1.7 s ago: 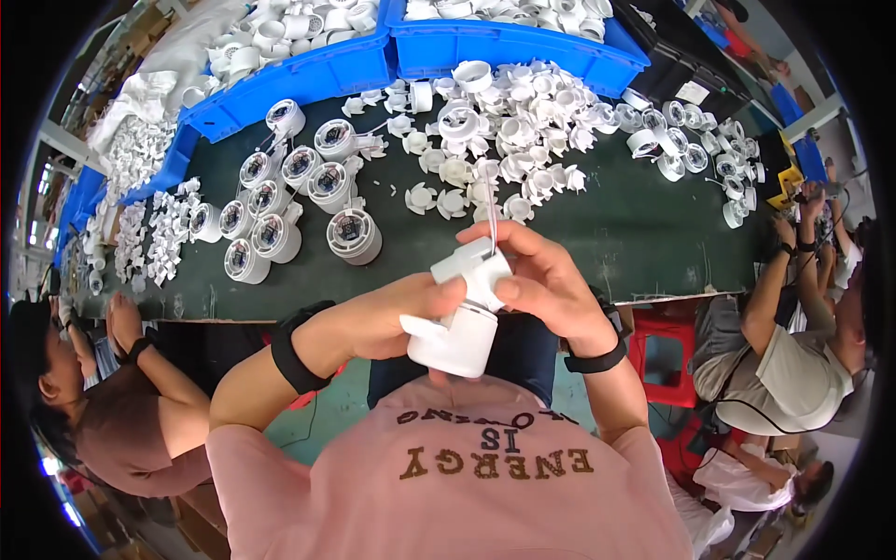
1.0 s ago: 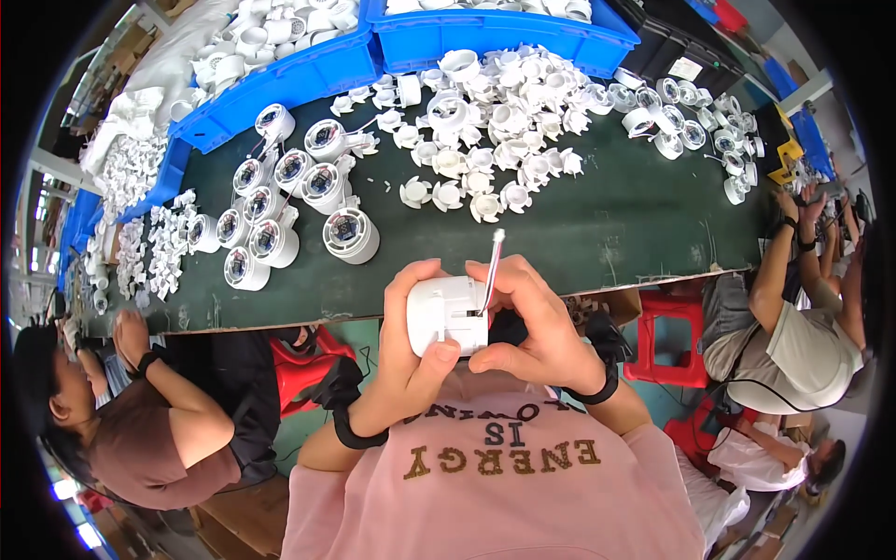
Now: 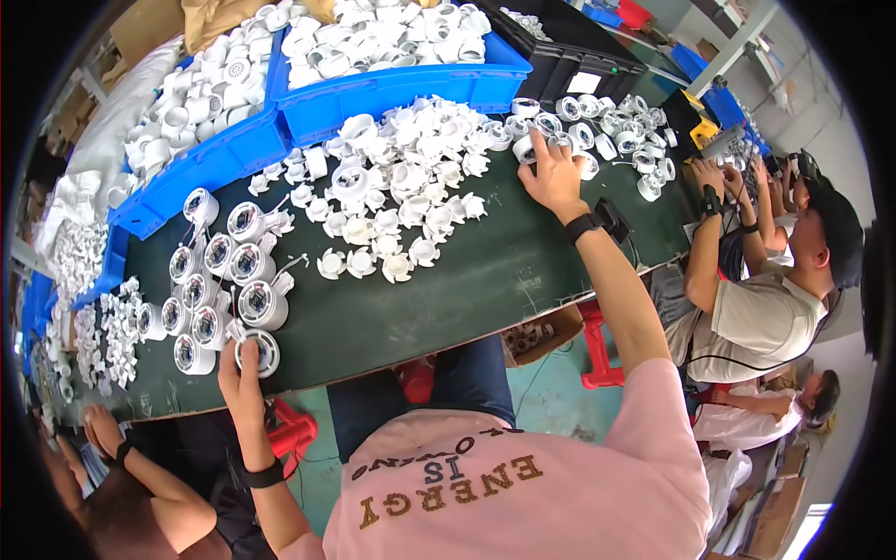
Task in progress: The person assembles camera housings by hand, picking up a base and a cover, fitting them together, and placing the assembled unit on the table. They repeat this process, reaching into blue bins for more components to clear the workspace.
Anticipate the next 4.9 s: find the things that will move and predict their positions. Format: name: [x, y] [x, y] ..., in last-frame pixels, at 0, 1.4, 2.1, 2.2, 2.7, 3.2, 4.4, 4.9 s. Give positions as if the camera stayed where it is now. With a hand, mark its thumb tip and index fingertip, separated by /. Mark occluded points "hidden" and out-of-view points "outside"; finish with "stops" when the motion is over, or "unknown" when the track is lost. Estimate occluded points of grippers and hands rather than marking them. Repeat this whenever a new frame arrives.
white cylindrical housing with bracket: [256, 353] [254, 332] stops
round white base with wire: [559, 147] [591, 201] [562, 201] [565, 202] [554, 205] [547, 208] [373, 349] [241, 349]
white ring cover: hidden hidden hidden hidden hidden [360, 131] [360, 131] [368, 282]
small white finned insert: hidden [513, 178] [539, 213] [549, 217] [539, 217] [536, 218] [399, 364] [306, 325]
small white finned insert: hidden hidden hidden hidden [476, 212] hidden [492, 240] [492, 240]
left hand: [247, 342]/[250, 340] [518, 188]/[510, 176] [528, 218]/[537, 200] [522, 219]/[529, 200] [474, 228]/[479, 201] [500, 197]/[482, 197] [365, 313]/[411, 317] [270, 324]/[289, 302]
right hand: [525, 162]/[534, 131] [600, 202]/[589, 188] [560, 213]/[562, 186] [563, 213]/[566, 186] [556, 216]/[556, 187] [553, 217]/[553, 186] [383, 183]/[379, 161] [360, 286]/[375, 277]

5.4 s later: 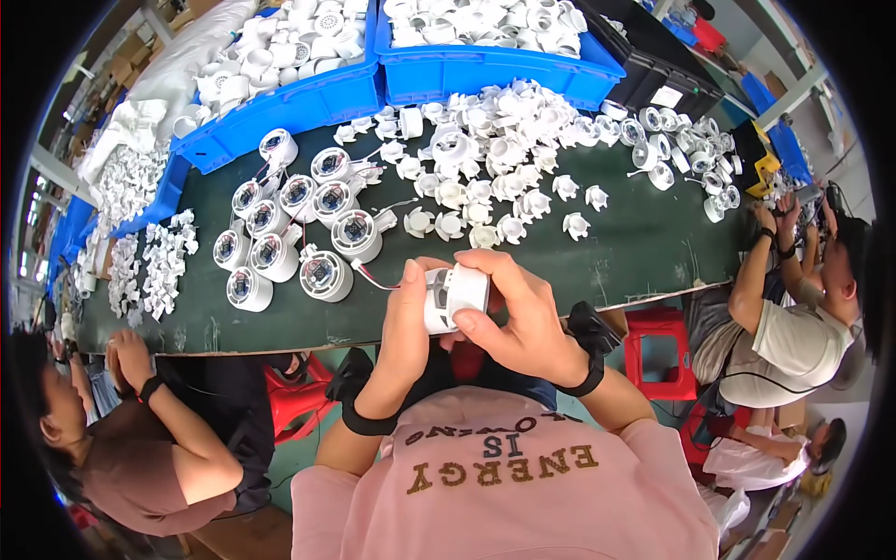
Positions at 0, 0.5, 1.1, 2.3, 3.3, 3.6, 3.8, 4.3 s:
white cylindrical housing with bracket: hidden hidden hidden [270, 93] [476, 326] [484, 338] [485, 341] [491, 332]
round white base with wire: [437, 300] [442, 317] [484, 254] [512, 304] [498, 335] hidden hidden hidden
white ring cover: [469, 294] [477, 313] [495, 239] [519, 292] hidden hidden hidden hidden
left hand: [415, 267]/[456, 278] [451, 311]/[454, 283] [501, 288]/[468, 222] [279, 64]/[283, 72] [432, 336]/[438, 282] [451, 366]/[447, 301] [456, 370]/[446, 305] [459, 340]/[465, 301]
right hand: [461, 307]/[465, 256] [474, 316]/[475, 276] [488, 273]/[503, 220] [491, 321]/[529, 272] [492, 366]/[497, 291] [488, 371]/[494, 300] [495, 368]/[487, 303] [503, 350]/[503, 303]

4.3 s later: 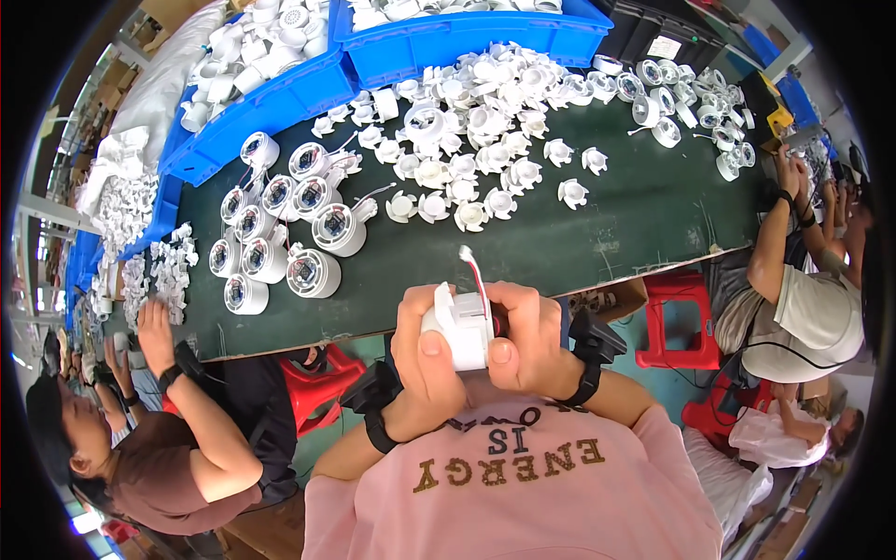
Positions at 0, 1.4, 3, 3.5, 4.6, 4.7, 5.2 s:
white cylindrical housing with bracket: [456, 329] [353, 291] hidden [260, 257] stops
round white base with wire: [666, 132] [647, 174] [591, 151] [447, 242] [407, 275] [410, 287] [416, 327]
white ring cover: hidden hidden hidden hidden [461, 267] [463, 282] [458, 313]
small white finned insert: [594, 160] [594, 160] hidden hidden [459, 270] [453, 279] hidden
left hand: [434, 335]/[444, 290] [335, 271]/[347, 258] [295, 246]/[278, 212] [490, 257]/[446, 180] [389, 251]/[428, 241] [389, 263]/[431, 251] [410, 323]/[428, 273]
right hand: [484, 341]/[486, 289] [644, 165]/[641, 154] [595, 154]/[587, 129] [463, 262]/[446, 216] [453, 275]/[455, 233] [461, 285]/[454, 240] [462, 324]/[454, 257]

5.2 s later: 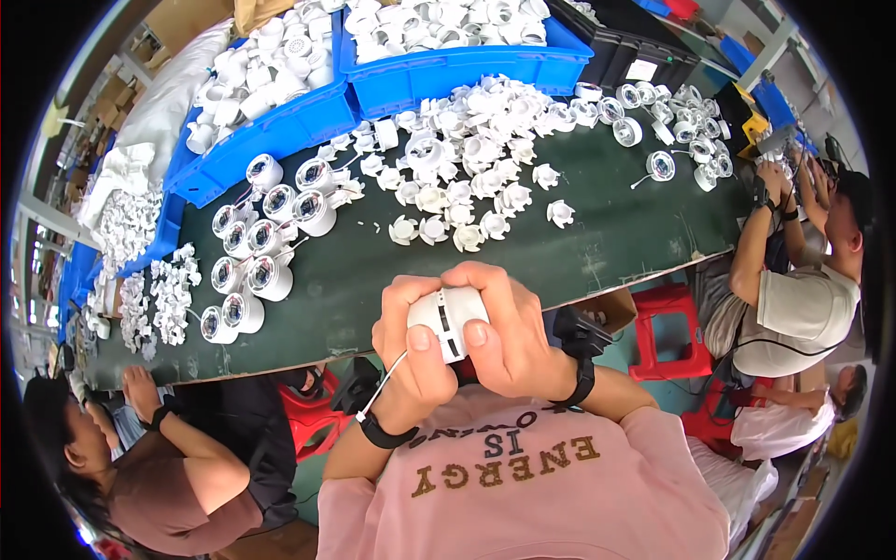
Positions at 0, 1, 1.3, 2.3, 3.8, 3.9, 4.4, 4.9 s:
white cylindrical housing with bracket: hidden hidden hidden [457, 308] [312, 287] [284, 275] stops
round white base with wire: [430, 326] [522, 275] [506, 280] [485, 310] hidden hidden hidden hidden
round white base with wire: [661, 167] [661, 167] [661, 167] [661, 167] [568, 197] [566, 197] [566, 198] [530, 206]
white ring cover: [465, 315] [523, 255] [499, 261] hidden hidden hidden hidden hidden
small white finned insert: [560, 213] [560, 213] [560, 213] [560, 213] [560, 213] [558, 212] [558, 211] [526, 220]
left hand: [423, 323]/[435, 283] [420, 191]/[410, 148] [299, 102]/[273, 108] [446, 317]/[446, 265] [296, 282]/[292, 278] [306, 285]/[291, 275] [362, 301]/[342, 275] [477, 284]/[449, 230]
right hand: [469, 323]/[459, 266] [510, 272]/[528, 226] [480, 288]/[519, 248] [479, 337]/[479, 269] [569, 196]/[564, 175] [568, 198]/[564, 176] [568, 199]/[566, 176] [536, 205]/[526, 183]

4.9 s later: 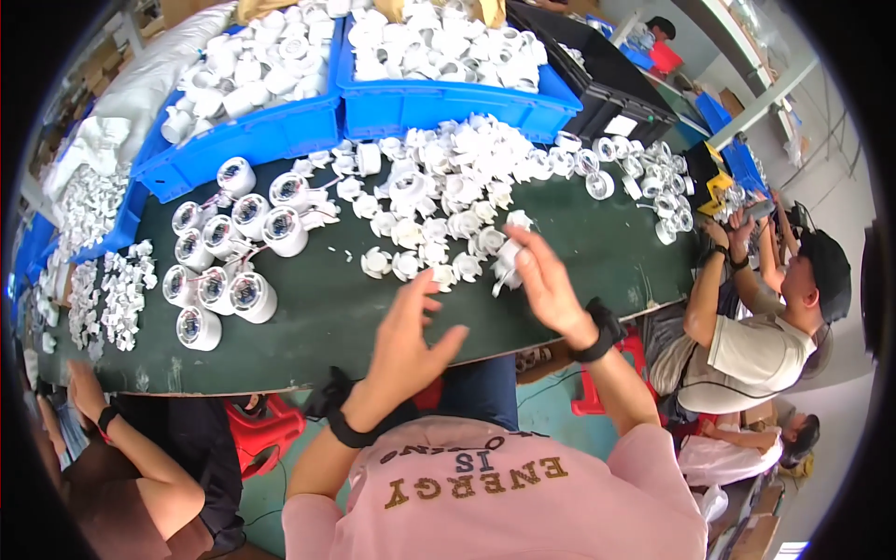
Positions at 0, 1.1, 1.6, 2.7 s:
round white base with wire: [511, 260] [378, 338] [406, 342] [428, 368]
white ring cover: hidden [412, 323] [435, 336] [450, 364]
left hand: [453, 329]/[432, 275] [387, 322]/[392, 306] [401, 320]/[413, 309] [413, 352]/[429, 333]
right hand: [515, 259]/[507, 235] [420, 345]/[400, 288] [436, 364]/[436, 304] [451, 391]/[454, 329]

